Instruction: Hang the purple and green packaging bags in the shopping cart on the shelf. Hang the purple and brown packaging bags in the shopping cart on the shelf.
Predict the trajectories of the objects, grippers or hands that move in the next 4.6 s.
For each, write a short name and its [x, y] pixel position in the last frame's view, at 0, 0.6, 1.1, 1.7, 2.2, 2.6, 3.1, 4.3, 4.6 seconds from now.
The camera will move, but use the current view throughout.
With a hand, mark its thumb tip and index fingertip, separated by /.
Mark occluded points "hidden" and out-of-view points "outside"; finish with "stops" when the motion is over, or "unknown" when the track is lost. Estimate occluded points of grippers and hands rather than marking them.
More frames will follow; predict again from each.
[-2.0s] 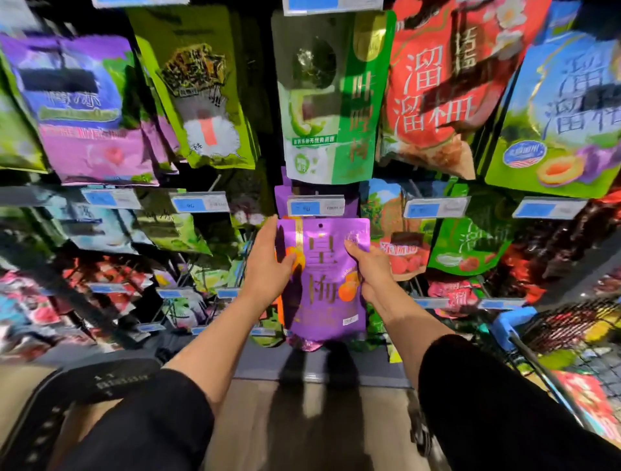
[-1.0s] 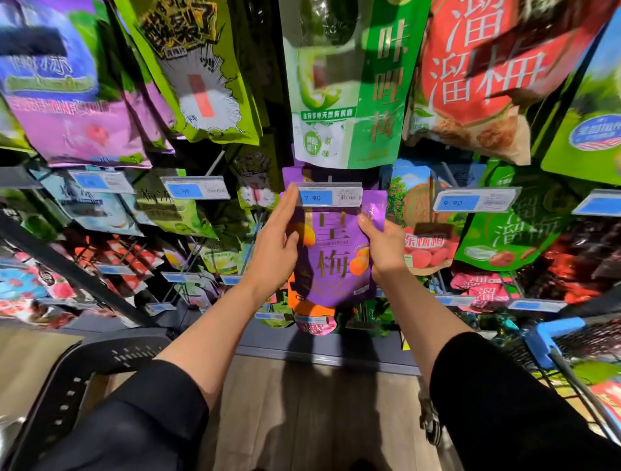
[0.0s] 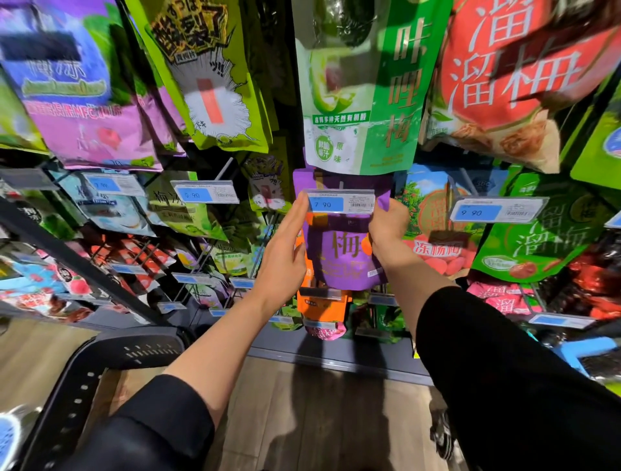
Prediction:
purple plum snack bag: hidden hidden outside outside outside outside outside outside [522, 386]
left hand: [300, 245]/[305, 195] [397, 295]/[388, 250] outside outside outside outside outside outside [518, 389]/[448, 306]
right hand: [368, 200]/[369, 208] [443, 275]/[455, 268] outside outside outside outside outside outside outside

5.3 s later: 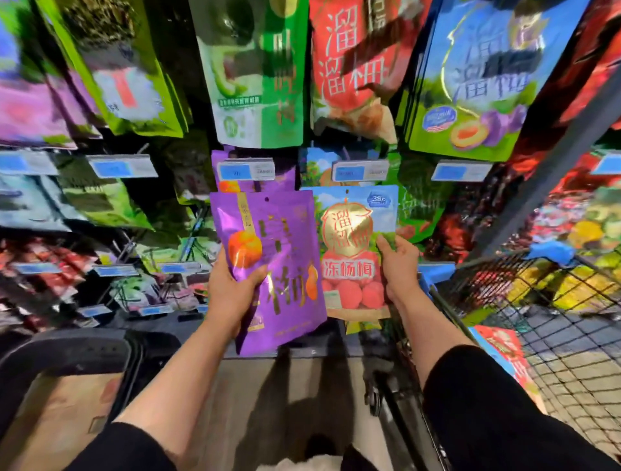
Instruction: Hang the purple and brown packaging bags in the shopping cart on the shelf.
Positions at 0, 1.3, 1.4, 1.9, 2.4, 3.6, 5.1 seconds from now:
purple plum snack bag: [275, 269] [275, 253] [275, 256] [275, 261] [270, 266] [261, 232] [263, 220]
blue and brown bayberry snack bag: [351, 253] [349, 225] [348, 226] [343, 217] [337, 206] stops
left hand: [272, 268]/[251, 251] [270, 256]/[251, 230] [271, 257]/[250, 232] [273, 262]/[250, 239] [269, 266]/[246, 248] [232, 204]/[211, 163] [226, 209]/[217, 163]
right hand: [376, 240]/[373, 241] [371, 215]/[372, 212] [370, 215]/[373, 214] [368, 210]/[366, 211] [363, 200]/[370, 207] [274, 202]/[269, 199] [271, 189]/[274, 199]

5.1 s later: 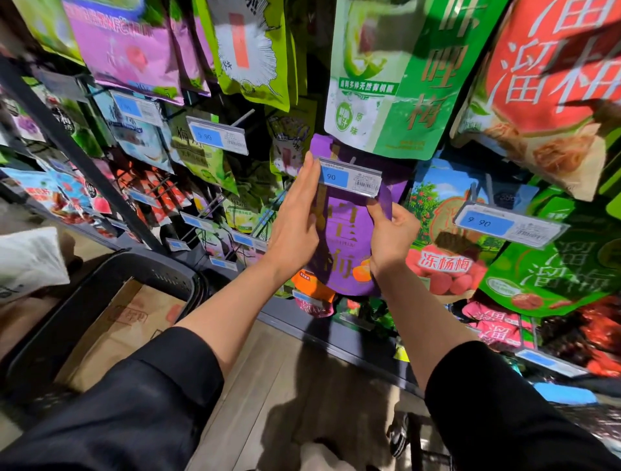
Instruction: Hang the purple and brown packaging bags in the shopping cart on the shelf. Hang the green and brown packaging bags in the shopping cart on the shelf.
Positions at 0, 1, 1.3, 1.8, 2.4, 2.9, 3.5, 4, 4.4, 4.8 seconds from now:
purple plum snack bag: [346, 233] [337, 225] [324, 203] [340, 205] [353, 185] stops
lime green snack bag: hidden hidden hidden hidden hidden outside [557, 452] outside outside outside
left hand: [308, 215]/[314, 159] [304, 213]/[313, 156] [304, 204]/[307, 160] [307, 231]/[311, 195] outside outside/[615, 448] [529, 447]/[527, 430] outside outside outside
right hand: [369, 201]/[368, 215] [369, 193]/[368, 196] [357, 204]/[371, 200] [361, 218]/[385, 220] outside outside outside outside outside outside

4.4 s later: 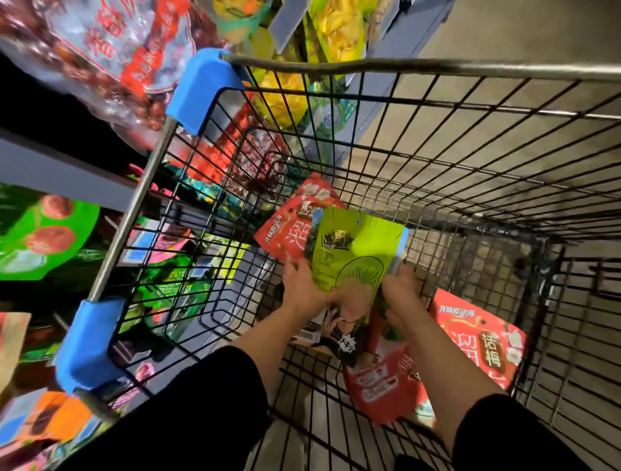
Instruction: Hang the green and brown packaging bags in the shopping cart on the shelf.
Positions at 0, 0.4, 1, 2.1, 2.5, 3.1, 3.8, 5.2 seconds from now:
blue and brown bayberry snack bag: [359, 277] [367, 270] outside outside outside outside outside outside
lime green snack bag: [351, 282] [303, 256] outside outside outside outside outside outside
left hand: [353, 295]/[316, 260] [311, 268]/[284, 239] [100, 462]/[3, 349] outside outside outside outside outside
right hand: [375, 271]/[377, 258] [361, 254]/[361, 254] [190, 376]/[127, 436] outside outside outside outside outside

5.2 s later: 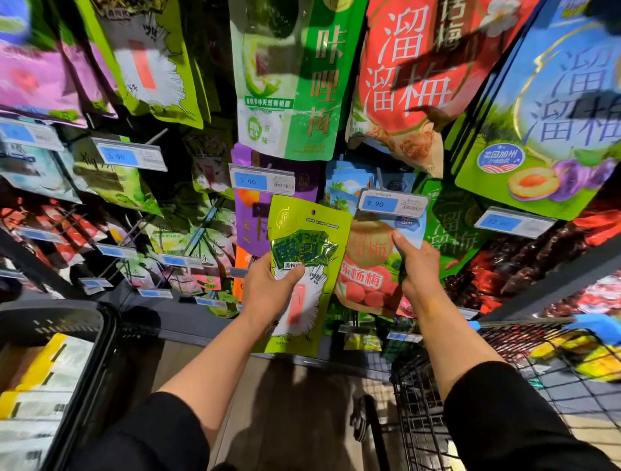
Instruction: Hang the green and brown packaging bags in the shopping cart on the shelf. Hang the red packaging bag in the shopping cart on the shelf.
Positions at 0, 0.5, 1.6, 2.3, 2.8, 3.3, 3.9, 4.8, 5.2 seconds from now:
blue and brown bayberry snack bag: [376, 254] [374, 248] [352, 254] [352, 254] [352, 254] [352, 254] [352, 254] [352, 254] hidden
lime green snack bag: [301, 276] [306, 274] [99, 133] [22, 18] [25, 9] [70, 15] [97, 10] hidden hidden
left hand: [304, 263]/[298, 256] [307, 264]/[300, 255] [77, 85]/[31, 63] outside outside outside [236, 121]/[231, 54] outside [519, 444]/[501, 428]
right hand: [394, 233]/[396, 229] [391, 221]/[392, 210] [133, 47]/[138, 52] outside outside outside [285, 61]/[282, 63] outside outside

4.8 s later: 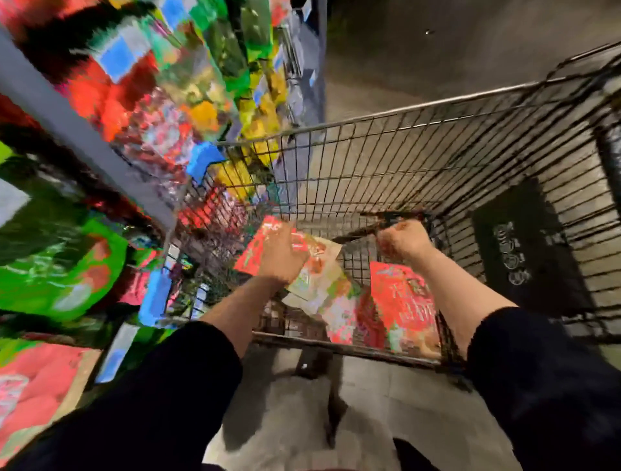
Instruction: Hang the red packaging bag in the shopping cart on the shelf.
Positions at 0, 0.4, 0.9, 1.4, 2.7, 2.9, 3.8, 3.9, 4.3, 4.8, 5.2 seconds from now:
red plum snack bag: [291, 260] [291, 260] [283, 258] [286, 248] [310, 221] [318, 247] [337, 241] [337, 240] [331, 241] [302, 226] [230, 200]
red plum snack bag: [347, 313] [347, 313] [347, 313] [347, 313] [331, 250] [335, 260] [354, 262] [354, 263] [350, 264] [331, 232] [288, 204]
red plum snack bag: [406, 309] [406, 309] [406, 309] [406, 309] [406, 309] [406, 309] [405, 310] [404, 310] [408, 297] [406, 229] [390, 164]
left hand: [309, 251]/[298, 230] [283, 257]/[276, 258] [274, 254]/[261, 267] [288, 233]/[269, 240] [310, 233]/[310, 230] [310, 230]/[323, 249] [344, 241]/[332, 236] [346, 241]/[333, 235] [342, 243]/[327, 238] [321, 216]/[300, 225] [258, 185]/[227, 198]
right hand: [379, 242]/[386, 243] [339, 247]/[340, 250] [290, 254]/[308, 239] [355, 269]/[354, 267] [374, 226]/[368, 225] [377, 237]/[368, 235] [407, 290]/[418, 302] [403, 290]/[419, 301] [406, 281]/[411, 276] [411, 210]/[408, 210] [403, 124]/[398, 126]

